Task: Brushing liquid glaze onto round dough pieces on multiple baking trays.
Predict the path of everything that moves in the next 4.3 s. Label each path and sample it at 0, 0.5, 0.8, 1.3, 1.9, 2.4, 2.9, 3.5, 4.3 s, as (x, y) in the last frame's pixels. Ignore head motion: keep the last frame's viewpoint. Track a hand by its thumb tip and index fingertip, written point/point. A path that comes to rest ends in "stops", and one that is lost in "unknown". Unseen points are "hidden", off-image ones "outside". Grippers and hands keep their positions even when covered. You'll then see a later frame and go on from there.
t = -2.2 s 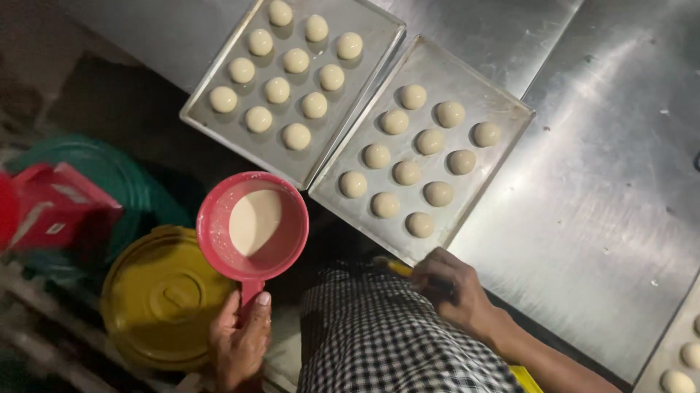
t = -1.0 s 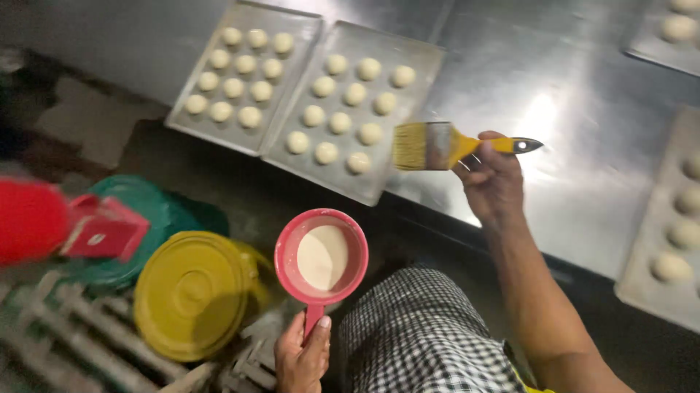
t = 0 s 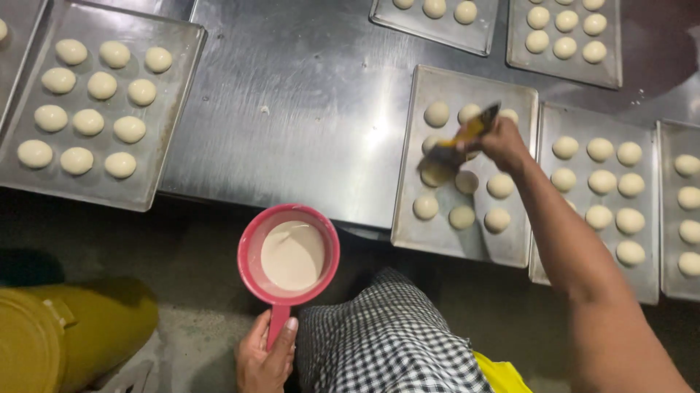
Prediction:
pink plastic dipper with handle: (288, 255) (250, 250) (248, 248) (258, 247) (263, 231) (276, 239) (260, 229) (248, 224) (228, 231)
yellow-handled brush: (457, 147) (374, 244) (408, 55) (427, 123) (491, 238) (461, 235) (352, 228) (337, 175) (434, 103)
left hand: (292, 322)/(289, 308) (267, 311)/(264, 300) (268, 311)/(262, 299) (281, 306)/(275, 295) (264, 295)/(262, 285) (260, 306)/(258, 298) (243, 298)/(245, 284) (241, 296)/(242, 282) (230, 304)/(230, 287)
right hand: (461, 146)/(464, 132) (401, 247)/(375, 232) (412, 65)/(409, 59) (434, 127)/(431, 119) (473, 241)/(480, 234) (465, 235)/(478, 228) (360, 234)/(363, 226) (342, 183)/(346, 174) (432, 106)/(425, 95)

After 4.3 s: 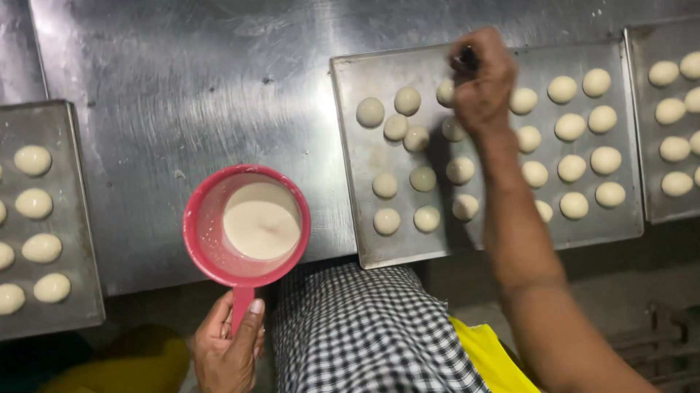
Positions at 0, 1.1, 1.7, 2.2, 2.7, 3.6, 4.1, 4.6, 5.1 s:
pink plastic dipper with handle: (246, 227) (250, 229) (245, 232) (246, 231) (246, 238) (256, 271) (347, 291) (504, 297) (558, 260)
yellow-handled brush: (465, 63) (459, 171) (479, 122) (467, 108) (355, 125) (483, 108) (500, 218) (534, 273) (626, 245)
round dough ball: (396, 128) (386, 177) (333, 189) stops
left hand: (259, 306)/(255, 288) (261, 304)/(258, 290) (257, 306)/(256, 293) (257, 308)/(255, 295) (262, 313)/(259, 298) (289, 341)/(282, 328) (367, 363)/(359, 353) (518, 366)/(499, 348) (579, 325)/(558, 313)
right hand: (462, 66)/(455, 54) (402, 178)/(405, 157) (456, 124)/(464, 97) (497, 87)/(495, 90) (371, 129)/(369, 118) (513, 90)/(517, 92) (486, 222)/(493, 206) (527, 283)/(526, 264) (623, 251)/(629, 237)

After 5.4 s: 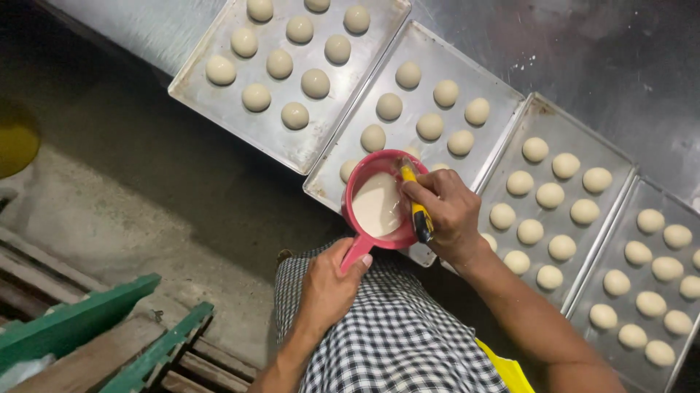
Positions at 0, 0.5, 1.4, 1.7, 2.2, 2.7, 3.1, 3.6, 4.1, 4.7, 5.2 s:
pink plastic dipper with handle: (386, 201) (340, 183) (200, 147) (202, 132) (215, 124) (218, 114) (204, 114) (264, 55) (290, 54) (294, 58) (302, 53)
yellow-handled brush: (412, 191) (354, 195) outside (289, 151) (475, 79) (487, 134) (388, 10) (518, 95) (522, 162) (486, 174) (378, 121)
left hand: (366, 256)/(361, 246) (333, 246)/(330, 240) (211, 211)/(214, 210) (208, 197)/(212, 194) (212, 191)/(214, 193) (208, 182)/(213, 183) (194, 182)/(199, 176) (232, 121)/(235, 118) (244, 111)/(246, 108) (246, 113)/(249, 108) (256, 109)/(258, 105)
right hand: (407, 199)/(404, 184) (351, 205)/(352, 191) outside (302, 163)/(292, 150) (486, 86)/(483, 76) (484, 139)/(489, 127) (390, 2)/(400, 1) (516, 101)/(523, 86) (524, 156)/(529, 158) (490, 169)/(497, 174) (372, 129)/(383, 122)

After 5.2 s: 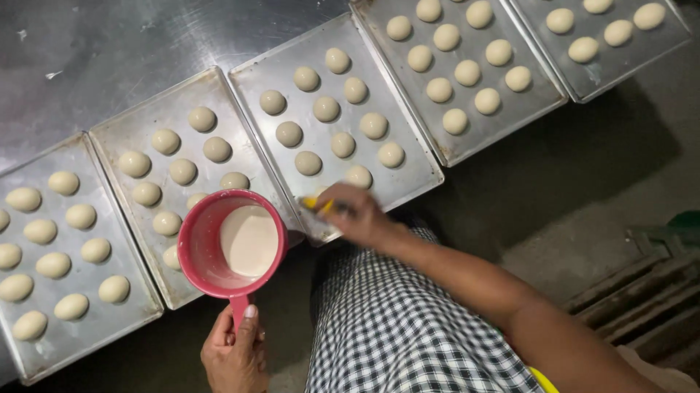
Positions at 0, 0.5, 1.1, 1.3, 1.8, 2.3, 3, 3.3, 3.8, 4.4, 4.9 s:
pink plastic dipper with handle: (232, 245) (223, 253) (230, 364) (249, 382) (281, 368) (299, 362) (461, 235) (511, 200) (520, 174) (410, 272) (363, 264)
yellow-handled brush: (319, 206) (336, 207) (253, 108) (242, 174) (249, 122) (338, 204) (466, 212) (544, 170) (565, 95) (422, 23) (496, 162)
left hand: (252, 310)/(252, 302) (246, 316)/(251, 312) outside outside outside outside/(350, 386) (493, 289)/(480, 278) (538, 258)/(521, 250) (562, 227)/(543, 223) (473, 309)/(460, 308) (413, 305)/(404, 299)
right hand: (323, 215)/(322, 203) (344, 223)/(336, 211) (260, 114)/(251, 103) (253, 176)/(236, 177) (243, 127)/(253, 117) (360, 209)/(341, 211) (477, 217)/(468, 203) (553, 174)/(552, 163) (573, 98)/(570, 81) (423, 22)/(421, 11) (506, 155)/(487, 150)

